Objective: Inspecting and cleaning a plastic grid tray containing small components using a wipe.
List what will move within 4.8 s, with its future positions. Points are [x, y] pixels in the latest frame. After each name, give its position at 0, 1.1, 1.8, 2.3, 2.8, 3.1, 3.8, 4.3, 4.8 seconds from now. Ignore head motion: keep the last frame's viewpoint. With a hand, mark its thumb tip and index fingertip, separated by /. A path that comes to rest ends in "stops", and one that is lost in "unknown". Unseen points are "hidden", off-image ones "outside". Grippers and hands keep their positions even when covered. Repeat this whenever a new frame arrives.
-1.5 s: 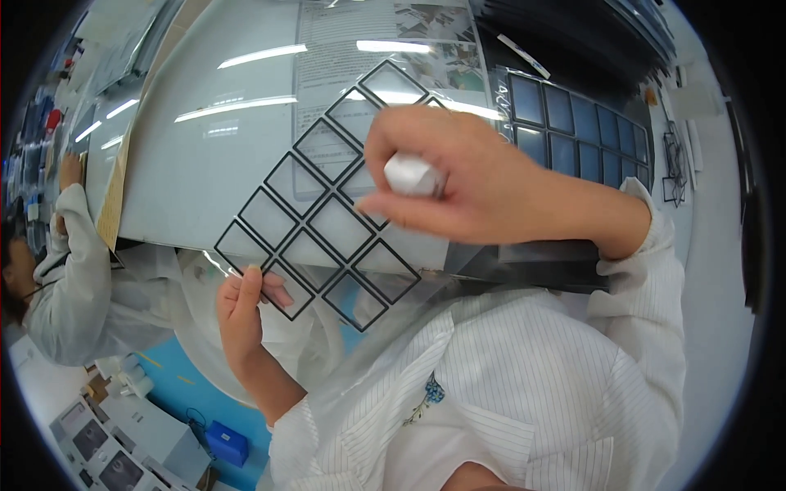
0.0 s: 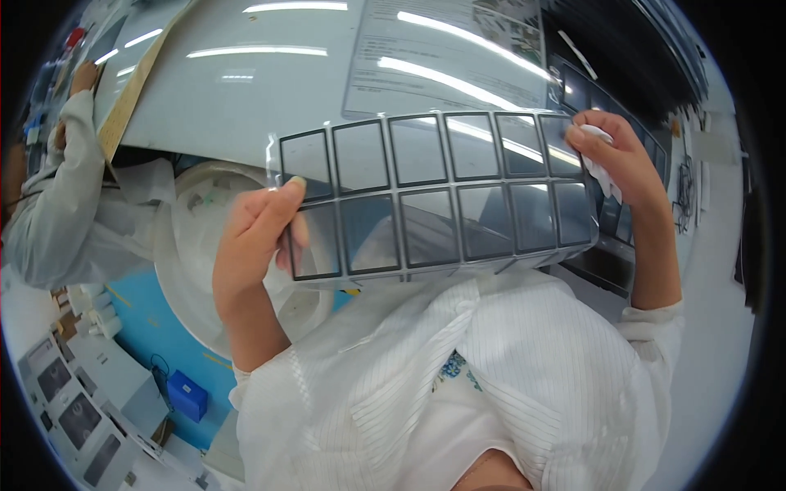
clear sheet of black frames with gaps: [442, 196] [429, 195] [405, 106] [393, 106] [393, 106] [393, 106] [408, 106] [412, 106] [418, 104]
white wipe: [599, 157] [596, 171] [579, 85] [575, 143] [563, 163] [562, 172] [506, 157] [452, 146] hidden
left hand: [295, 181]/[300, 239] [262, 164]/[279, 217] [250, 144]/[228, 152] [308, 163]/[301, 159] [355, 147]/[344, 141] [344, 168]/[327, 166] [375, 198]/[416, 237] [357, 195]/[399, 211] [382, 198]/[402, 214]
right hand: [569, 130]/[570, 140] [565, 141]/[566, 161] [551, 69]/[550, 61] [554, 137]/[553, 126] [541, 159]/[542, 148] [539, 169]/[538, 157] [450, 178]/[389, 153] [442, 149]/[422, 123] [413, 216]/[421, 151]

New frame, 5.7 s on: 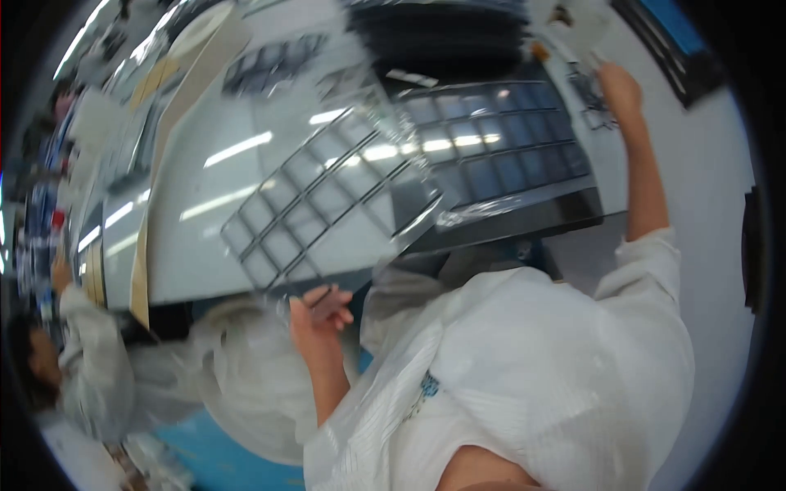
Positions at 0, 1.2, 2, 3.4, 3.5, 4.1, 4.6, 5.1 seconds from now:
clear sheet of black frames with gaps: [329, 203] [307, 218] [499, 152] [484, 147] [484, 148] [485, 146] [499, 143] [492, 144]
left hand: [286, 303]/[325, 289] [234, 285]/[251, 295] [426, 158]/[417, 187] [408, 163]/[393, 189] [408, 163]/[391, 190] [409, 166]/[384, 188] [423, 196]/[421, 186] [433, 236]/[441, 213]
right hand: [597, 72]/[604, 79] [451, 108]/[437, 85] [562, 107]/[564, 122] [543, 105]/[549, 119] [541, 105]/[545, 119] [540, 106]/[542, 114] [549, 137]/[550, 131] [523, 213]/[518, 199]

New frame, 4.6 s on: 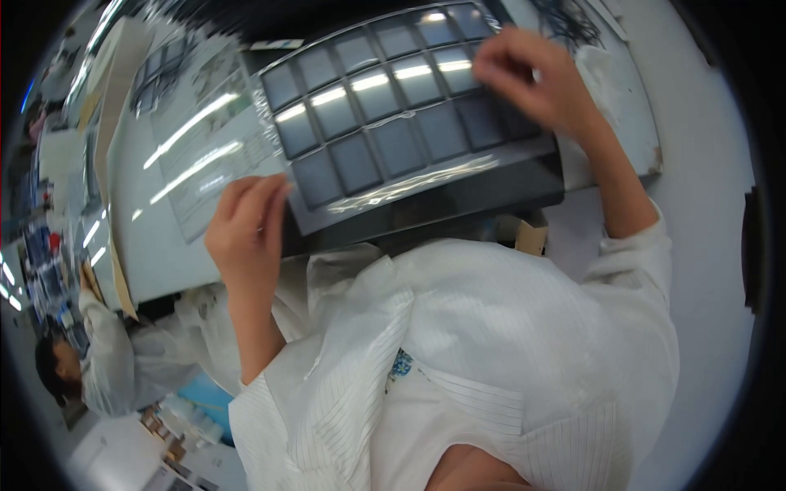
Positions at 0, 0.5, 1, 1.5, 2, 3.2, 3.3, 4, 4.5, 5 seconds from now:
clear sheet of black frames with gaps: [398, 96] [395, 95] [394, 91] [400, 158] [373, 200] [359, 226] [358, 225] [344, 244] [341, 238] [328, 246]
full clear sheet of black frames: [403, 110] [403, 106] [402, 97] [406, 159] [383, 198] [373, 221] [372, 220] [360, 238] [356, 234] [344, 241]
small white-handled knife: [276, 44] [276, 44] [276, 44] [276, 44] [270, 40] [292, 218] [285, 227] [277, 248] [288, 232] [275, 261]
left hand: [285, 191]/[279, 181] [315, 226]/[316, 202] [288, 221]/[289, 218] [309, 224]/[332, 211] [301, 267]/[325, 253] [293, 256]/[319, 254] [293, 256]/[318, 252] [287, 263]/[313, 256] [285, 263]/[312, 256] [284, 268]/[311, 262]
right hand: [485, 78]/[489, 69] [444, 188]/[431, 172] [445, 173]/[441, 172] [323, 163]/[338, 135] [294, 33]/[310, 23] [308, 221]/[306, 211] [302, 231]/[294, 220] [295, 243]/[274, 245] [308, 258]/[289, 228] [290, 256]/[264, 257]

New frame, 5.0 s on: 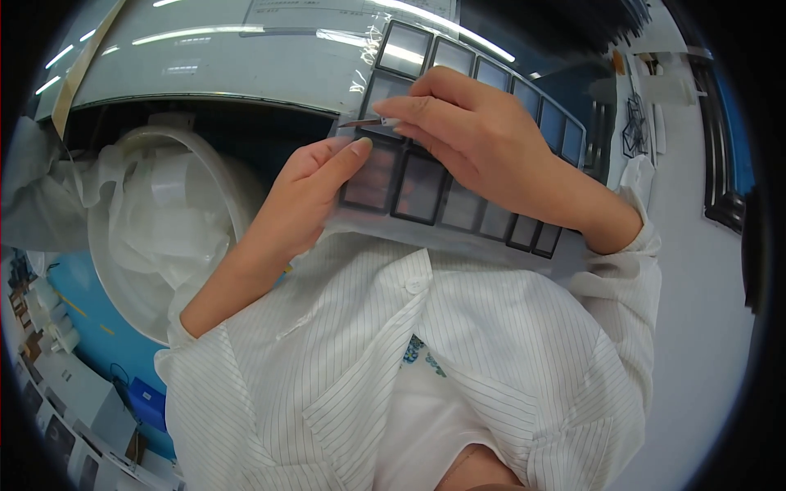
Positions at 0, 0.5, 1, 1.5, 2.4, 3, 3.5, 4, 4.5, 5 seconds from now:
clear sheet of black frames with gaps: [462, 147] [463, 154] [462, 153] [464, 163] [372, 56] [269, 8] [299, 0] stops
full clear sheet of black frames: [462, 155] [463, 161] [462, 160] [464, 170] [371, 63] [265, 15] [299, 4] stops
small white-handled knife: [381, 122] [369, 134] hidden hidden [534, 18] [508, 37] outside outside outside outside
left hand: [364, 140]/[394, 155] [366, 144]/[396, 160] [367, 145]/[395, 162] [369, 155]/[399, 167] [234, 36]/[243, 53] [170, 28]/[148, 53] [417, 70]/[372, 41] [406, 52]/[383, 34] [396, 46]/[377, 40] [383, 33]/[370, 40]
right hand: [408, 128]/[385, 107] [404, 149]/[386, 130] [404, 146]/[389, 128] [407, 152]/[392, 137] [538, 34]/[539, 34] [492, 47]/[492, 47] outside outside outside outside

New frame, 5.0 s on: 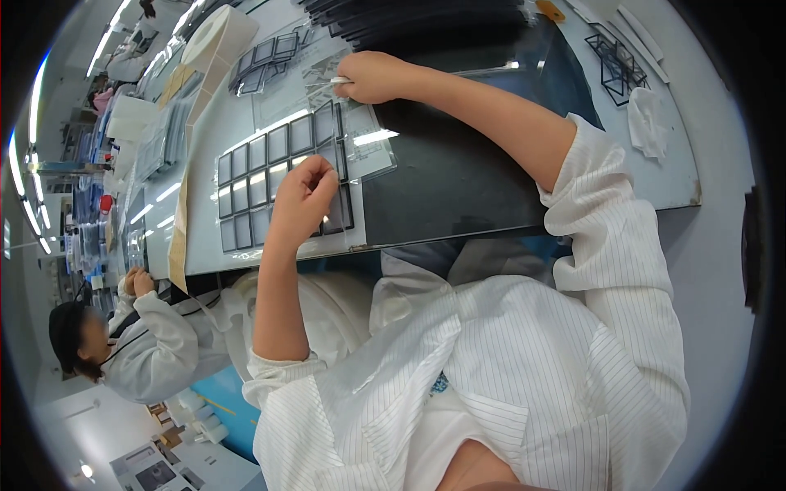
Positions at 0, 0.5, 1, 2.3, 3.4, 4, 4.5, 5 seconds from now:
clear sheet of black frames with gaps: [275, 182] [275, 182] [271, 186] [491, 186] [473, 204] [469, 204] stops
small white-handled knife: [336, 80] [333, 74] [323, 109] [594, 119] [478, 171] hidden hidden hidden
left hand: [334, 176]/[331, 185] [329, 175]/[329, 183] [342, 181]/[332, 189] [434, 273]/[425, 230] [417, 245]/[430, 256] [404, 239]/[431, 241] stops
right hand: [333, 95]/[350, 88] [332, 100]/[346, 93] [306, 133]/[336, 134] [580, 137]/[577, 130] [496, 185]/[479, 168] [432, 238]/[407, 233] [429, 237]/[407, 231] [420, 242]/[408, 236]

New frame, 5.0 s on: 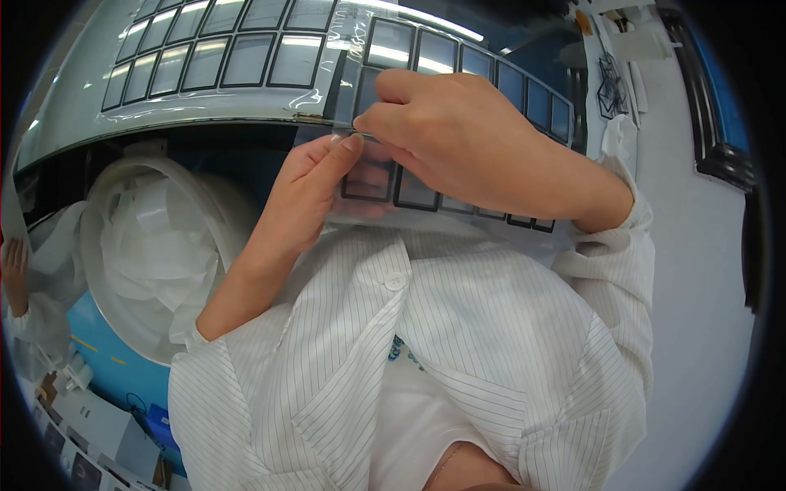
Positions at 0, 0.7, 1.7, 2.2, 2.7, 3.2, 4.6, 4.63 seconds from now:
clear sheet of black frames with gaps: [459, 123] [457, 123] [461, 133] [453, 138] [446, 135] [477, 104] stops
small white-handled knife: hidden hidden hidden hidden hidden [540, 175] [478, 186] [477, 188]
left hand: [354, 134]/[386, 154] [357, 134]/[387, 158] [337, 130]/[362, 153] [321, 136]/[347, 157] [310, 132]/[333, 153] [465, 217]/[444, 226] [284, 70]/[291, 78] [277, 71]/[284, 79]
right hand: [391, 145]/[380, 131] [426, 146]/[408, 133] [497, 164]/[491, 156] [521, 179]/[516, 172] [561, 195]/[562, 190] [524, 257]/[493, 152] [475, 185]/[483, 130] [475, 185]/[482, 133]

